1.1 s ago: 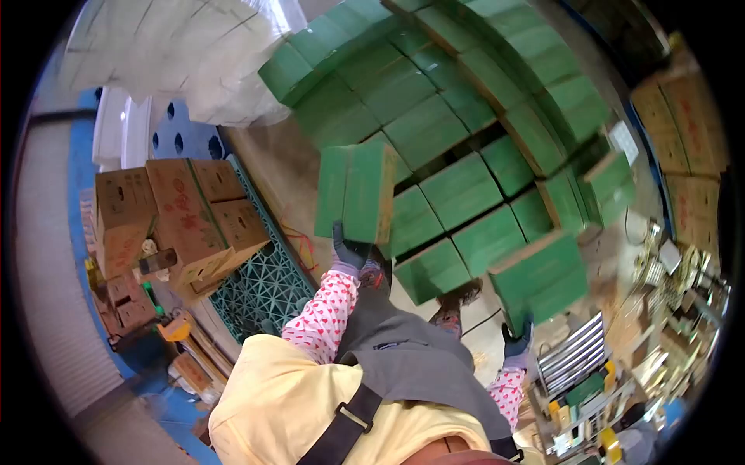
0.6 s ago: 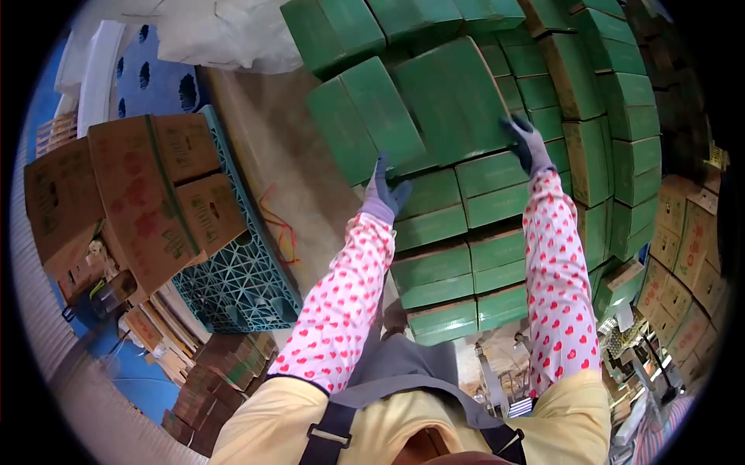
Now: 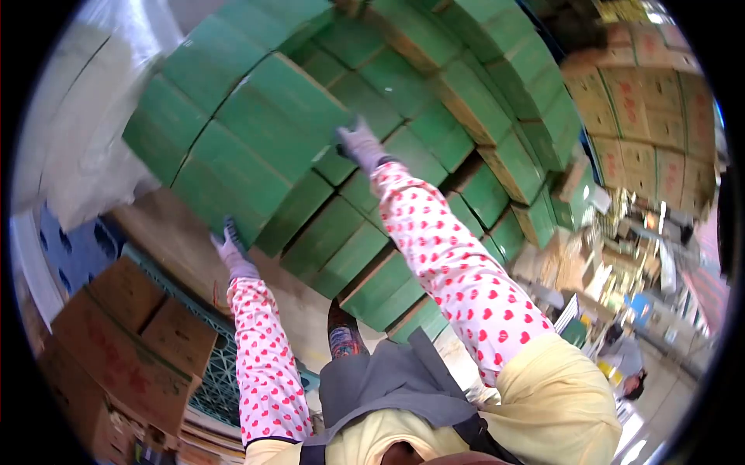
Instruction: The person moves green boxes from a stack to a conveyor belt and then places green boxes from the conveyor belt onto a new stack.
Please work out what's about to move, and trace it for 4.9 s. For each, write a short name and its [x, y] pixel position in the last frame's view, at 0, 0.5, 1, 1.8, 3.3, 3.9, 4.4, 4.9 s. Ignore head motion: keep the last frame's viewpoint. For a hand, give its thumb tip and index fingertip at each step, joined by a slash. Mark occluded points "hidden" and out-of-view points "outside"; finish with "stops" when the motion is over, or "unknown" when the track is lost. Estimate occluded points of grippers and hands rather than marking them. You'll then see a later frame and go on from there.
green cardboard box: [231, 181] [149, 135] stops
green cardboard box: [283, 114] [189, 79] stops
green cardboard box: hidden [567, 316] [566, 311] [223, 218] [191, 187] stops
green cardboard box: hidden hidden [561, 330] [439, 199] [243, 124] stops
green cardboard box: [573, 192] [573, 192] [573, 192] [573, 192] [530, 138] [523, 170] [257, 33] [239, 18]
left hand: [221, 227]/[213, 224] [353, 222]/[330, 201] [564, 280]/[555, 265] [221, 284]/[229, 270] [271, 177]/[242, 164] [267, 156]/[242, 142] [272, 153]/[246, 140] [263, 149]/[239, 135]
right hand: [336, 128]/[354, 114] [432, 306]/[431, 307] [554, 348]/[540, 340] [467, 245]/[461, 236] [549, 175]/[533, 175] [537, 215]/[530, 204] [300, 11]/[306, 15] [509, 311]/[510, 307]

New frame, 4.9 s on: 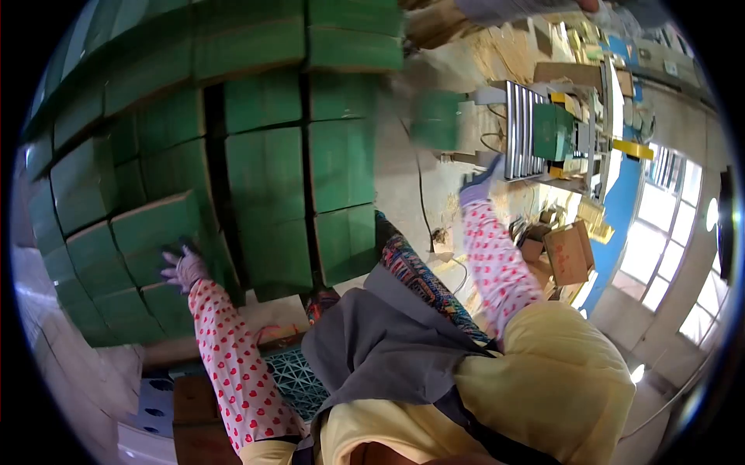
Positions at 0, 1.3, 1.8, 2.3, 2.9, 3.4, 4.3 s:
green cardboard box: [552, 131] [194, 211] [120, 180] [105, 144] [92, 95] [92, 95] hidden
bunch of green cardboard boxes: outside outside outside outside [188, 25] [271, 219] [237, 265]
left hand: [184, 244]/[164, 253] [221, 351]/[213, 363] [163, 288]/[137, 298] [100, 39]/[73, 85] [117, 65]/[116, 79] [291, 301]/[271, 301] [305, 307]/[283, 317]
right hand: [482, 171]/[482, 162] [233, 201]/[230, 177] [136, 152]/[134, 122] outside outside [321, 126]/[304, 107] [395, 203]/[412, 182]

